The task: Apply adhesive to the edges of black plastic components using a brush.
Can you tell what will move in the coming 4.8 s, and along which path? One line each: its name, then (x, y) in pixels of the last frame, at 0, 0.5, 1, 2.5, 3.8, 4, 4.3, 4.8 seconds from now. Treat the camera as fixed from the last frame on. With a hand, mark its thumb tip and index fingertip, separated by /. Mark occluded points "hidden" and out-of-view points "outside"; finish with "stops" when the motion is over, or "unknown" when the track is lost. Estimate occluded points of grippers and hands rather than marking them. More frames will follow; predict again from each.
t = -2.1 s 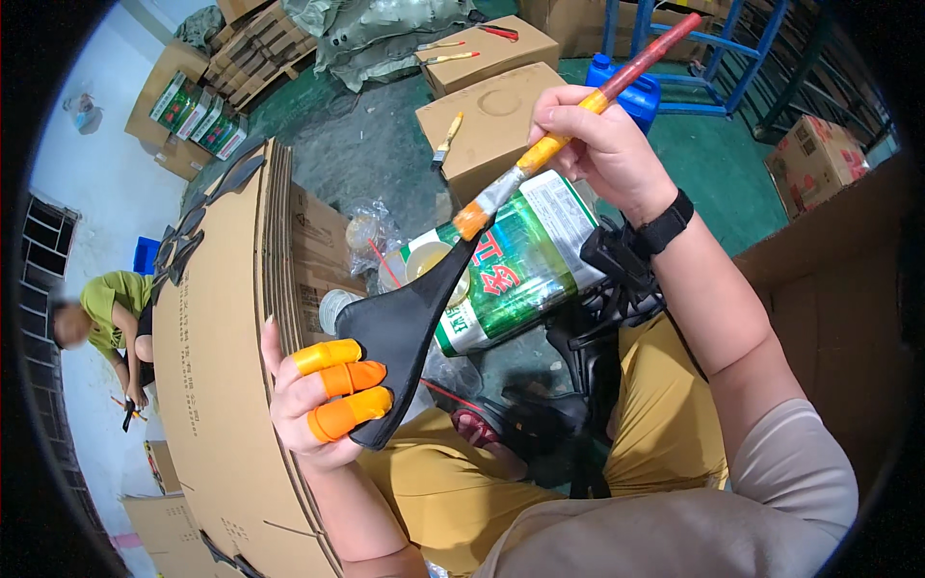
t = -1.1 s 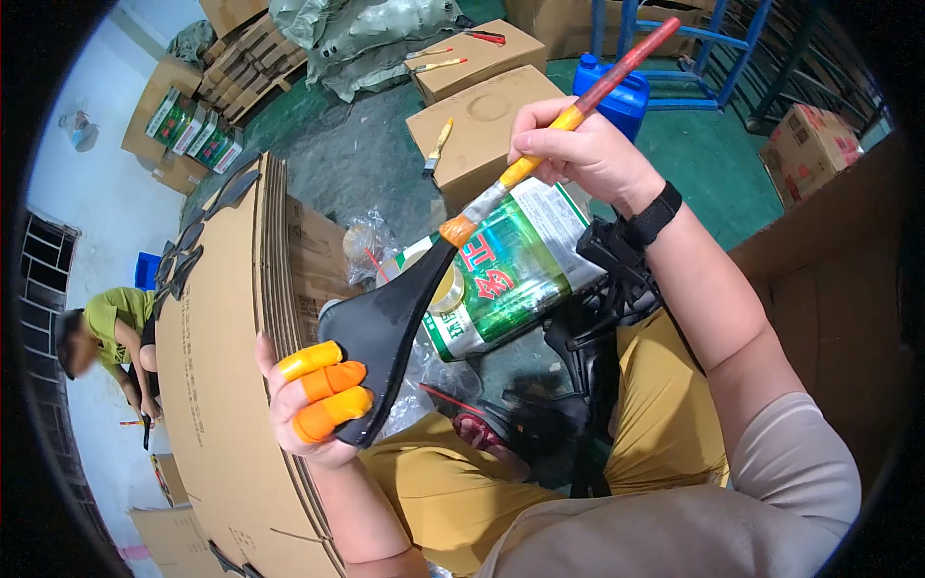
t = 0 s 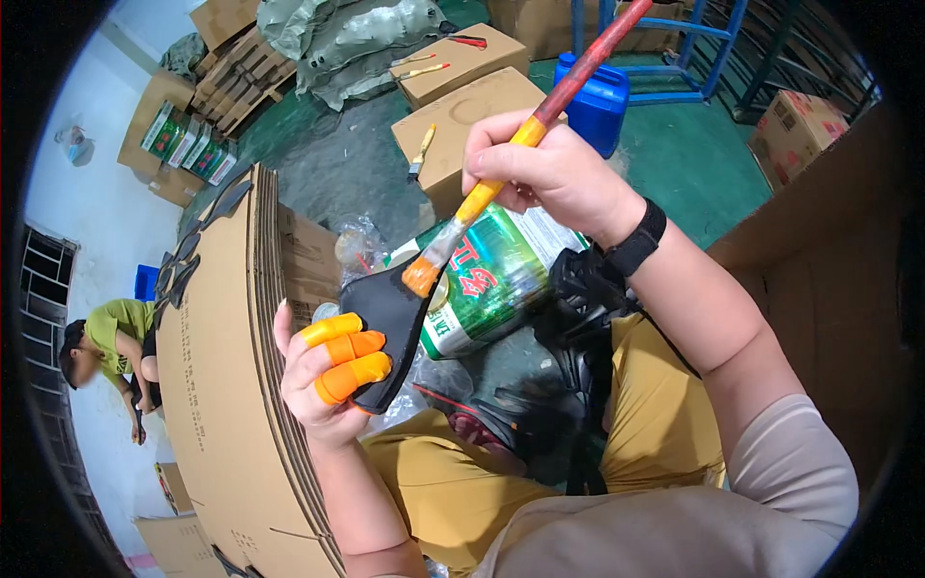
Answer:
red and yellow long-handled brush: (528, 137) (662, 102) (518, 221) (607, 209) (564, 228) (565, 222) (567, 232) (569, 236)
black forked plastic component: (390, 311) (372, 238) (431, 166) (523, 206) (524, 241) stops
left hand: (388, 364)/(381, 360) (341, 295)/(300, 275) (395, 230)/(368, 210) (435, 280)/(420, 245) (498, 304)/(509, 282) stops
right hand: (480, 163)/(486, 180) (620, 66)/(595, 66) (485, 213)/(505, 196) (578, 221)/(590, 199) (560, 236)/(563, 215) (564, 229)/(565, 211) (566, 239)/(565, 222) (561, 249)/(563, 229)

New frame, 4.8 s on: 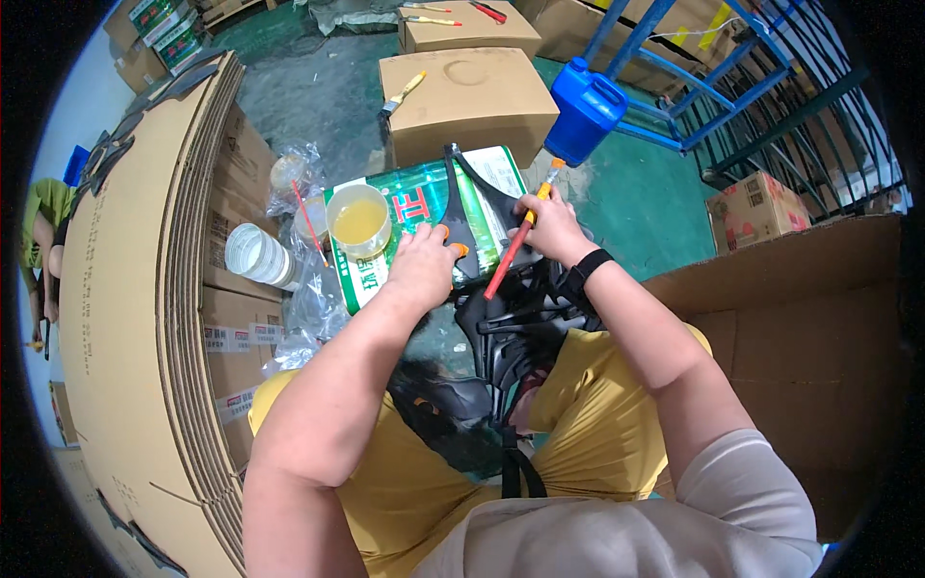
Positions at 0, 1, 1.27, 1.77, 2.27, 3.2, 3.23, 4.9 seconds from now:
red and yellow long-handled brush: (526, 224) (478, 120) (412, 143) (382, 151) (377, 171) (462, 143) (452, 148) (588, 202)
black forked plastic component: (478, 214) (454, 215) (476, 216) stops
left hand: (441, 270)/(458, 252) (442, 258)/(448, 246) (448, 307)/(447, 302) (427, 328)/(433, 323) (410, 338)/(425, 309) (432, 350)/(445, 321) (433, 351)/(445, 324) (436, 305)/(445, 283)
right hand: (514, 235)/(522, 216) (425, 130)/(419, 143) (374, 170)/(382, 171) (345, 182)/(363, 185) (356, 202)/(354, 202) (406, 146)/(398, 160) (406, 152)/(398, 165) (557, 194)/(549, 200)

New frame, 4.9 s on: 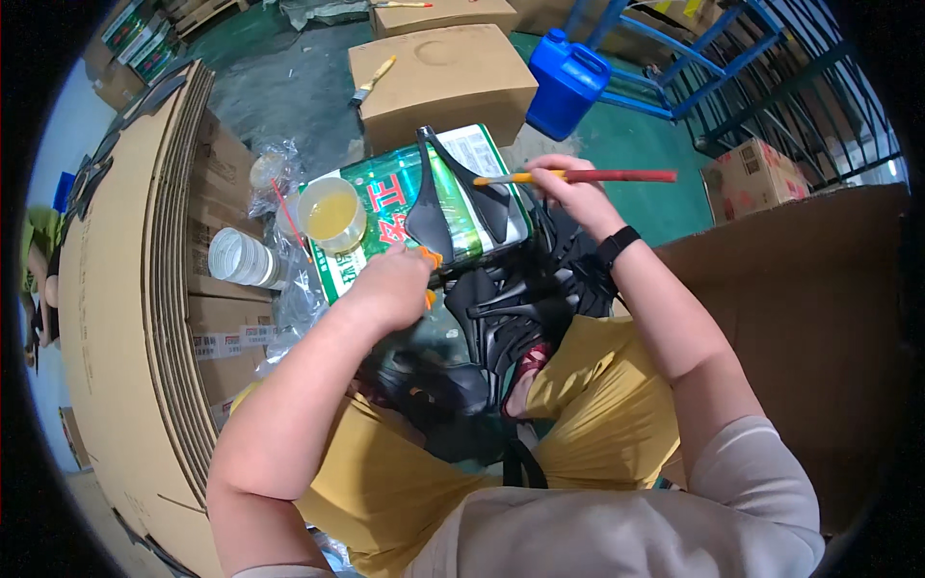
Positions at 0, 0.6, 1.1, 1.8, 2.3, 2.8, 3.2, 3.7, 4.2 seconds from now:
red and yellow long-handled brush: (571, 176) (556, 191) (579, 213) (576, 181) (570, 189) (578, 182) (568, 176) (565, 153) (530, 239)
left hand: (417, 294)/(425, 270) (419, 269)/(425, 243) (418, 260)/(423, 244) (421, 267)/(424, 242) (423, 266)/(425, 244) (425, 271)/(429, 245) (423, 305)/(429, 278) (449, 369)/(454, 346) (432, 379)/(440, 366)
right hand: (536, 170)/(529, 176) (518, 190)/(517, 193) (544, 215)/(539, 219) (531, 183)/(530, 187) (533, 187)/(534, 189) (546, 190)/(544, 194) (533, 188)/(537, 189) (526, 170)/(523, 179) (488, 259)/(499, 258)

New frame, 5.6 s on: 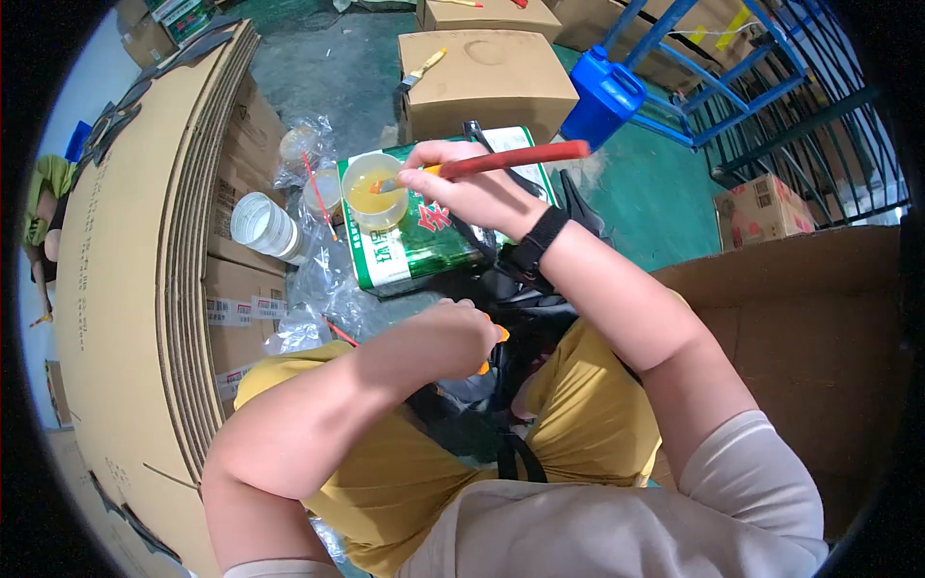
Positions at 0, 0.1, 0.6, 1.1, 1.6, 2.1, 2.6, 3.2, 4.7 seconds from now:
red and yellow long-handled brush: (465, 168) (436, 168) (440, 154) (475, 146) (470, 150) (564, 164) (545, 207) (548, 210) (569, 216)
left hand: (473, 360)/(492, 339) (469, 358)/(487, 336) (451, 350)/(466, 327) (451, 345)/(466, 323) (449, 351)/(467, 326) (456, 359)/(470, 338) (471, 352)/(483, 330) (471, 352)/(476, 331) (470, 343)/(480, 326)
right hand: (408, 181)/(415, 179) (387, 186)/(396, 186) (393, 172)/(400, 174) (439, 144)/(422, 152) (455, 140)/(447, 149) (533, 162)/(521, 170) (512, 201)/(505, 200) (507, 217)/(503, 219) (537, 220)/(530, 218)

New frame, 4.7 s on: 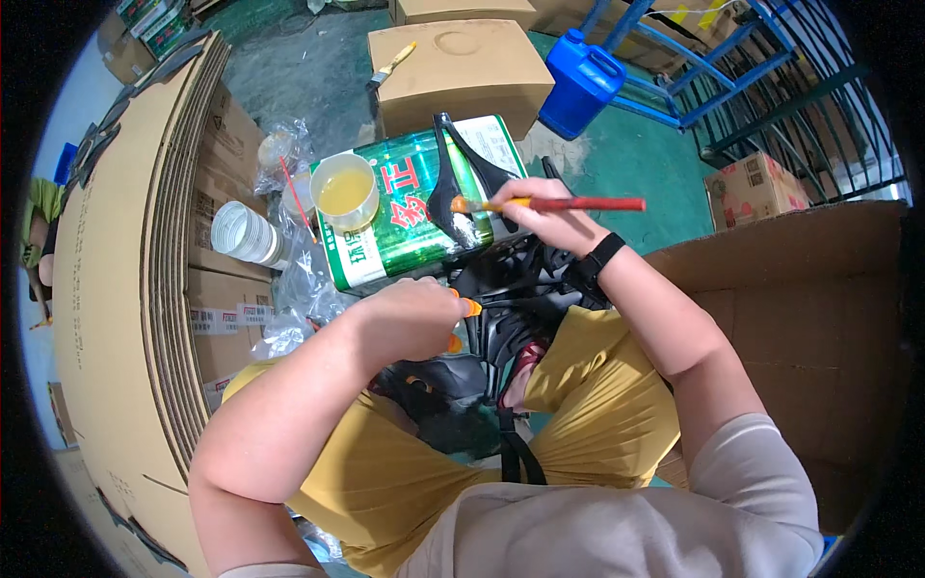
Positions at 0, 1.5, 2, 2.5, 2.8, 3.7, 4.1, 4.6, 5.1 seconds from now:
red and yellow long-handled brush: (543, 204) (524, 164) (681, 102) (699, 91) (693, 87) (632, 50) (550, 30) (503, 23) (518, 17)
black forked plastic component: (464, 181) (464, 181) (464, 181) (451, 203) (450, 198) (73, 255) (155, 536) (214, 571) (219, 570)
left hand: (445, 341)/(456, 322) (430, 341)/(431, 319) (412, 151)/(408, 129) (434, 122)/(422, 110) (434, 109)/(424, 103) (91, 409)/(97, 392) outside/(226, 571) outside outside
right hand: (510, 210)/(503, 208) (487, 183)/(487, 192) (692, 89)/(667, 79) (701, 75)/(679, 62) (695, 71)/(668, 56) (647, 49)/(632, 35) (550, 21)/(530, 15) (506, 18)/(489, 11) (520, 11)/(502, 7)

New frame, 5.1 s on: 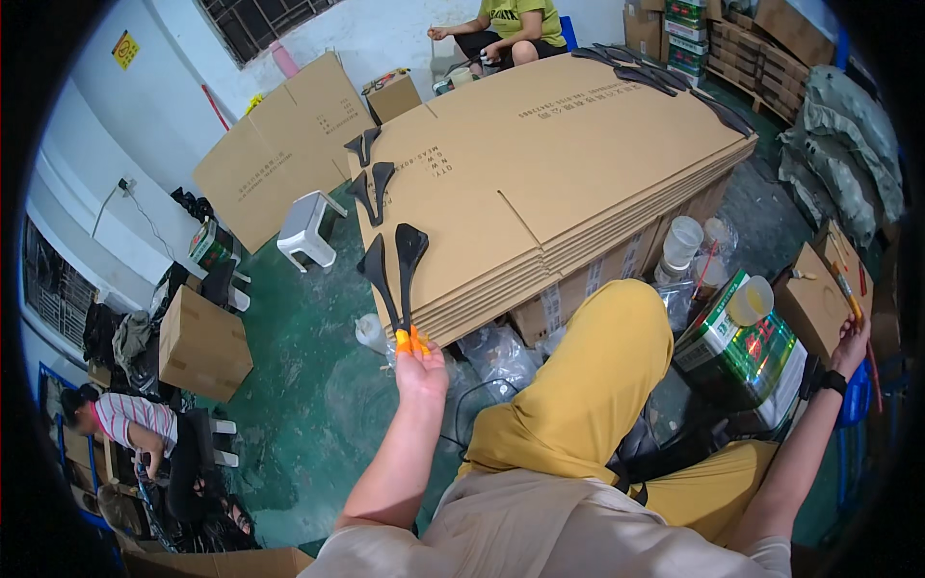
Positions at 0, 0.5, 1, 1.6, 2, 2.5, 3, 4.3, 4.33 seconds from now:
red and yellow long-handled brush: (860, 318) (860, 320) (858, 320) (857, 318) (857, 321) (860, 322) (866, 353) hidden hidden
left hand: (399, 339)/(406, 328) (401, 334)/(407, 323) (401, 335)/(407, 323) (404, 334)/(410, 323) (404, 334)/(413, 323) (413, 344)/(423, 334) (343, 387)/(353, 388) (624, 440)/(623, 432) (628, 440)/(626, 432)
right hand: (863, 315)/(859, 304) (862, 318)/(860, 306) (860, 318)/(859, 306) (861, 317)/(858, 306) (862, 317)/(857, 307) (863, 317)/(858, 307) (871, 341)/(867, 329) unknown

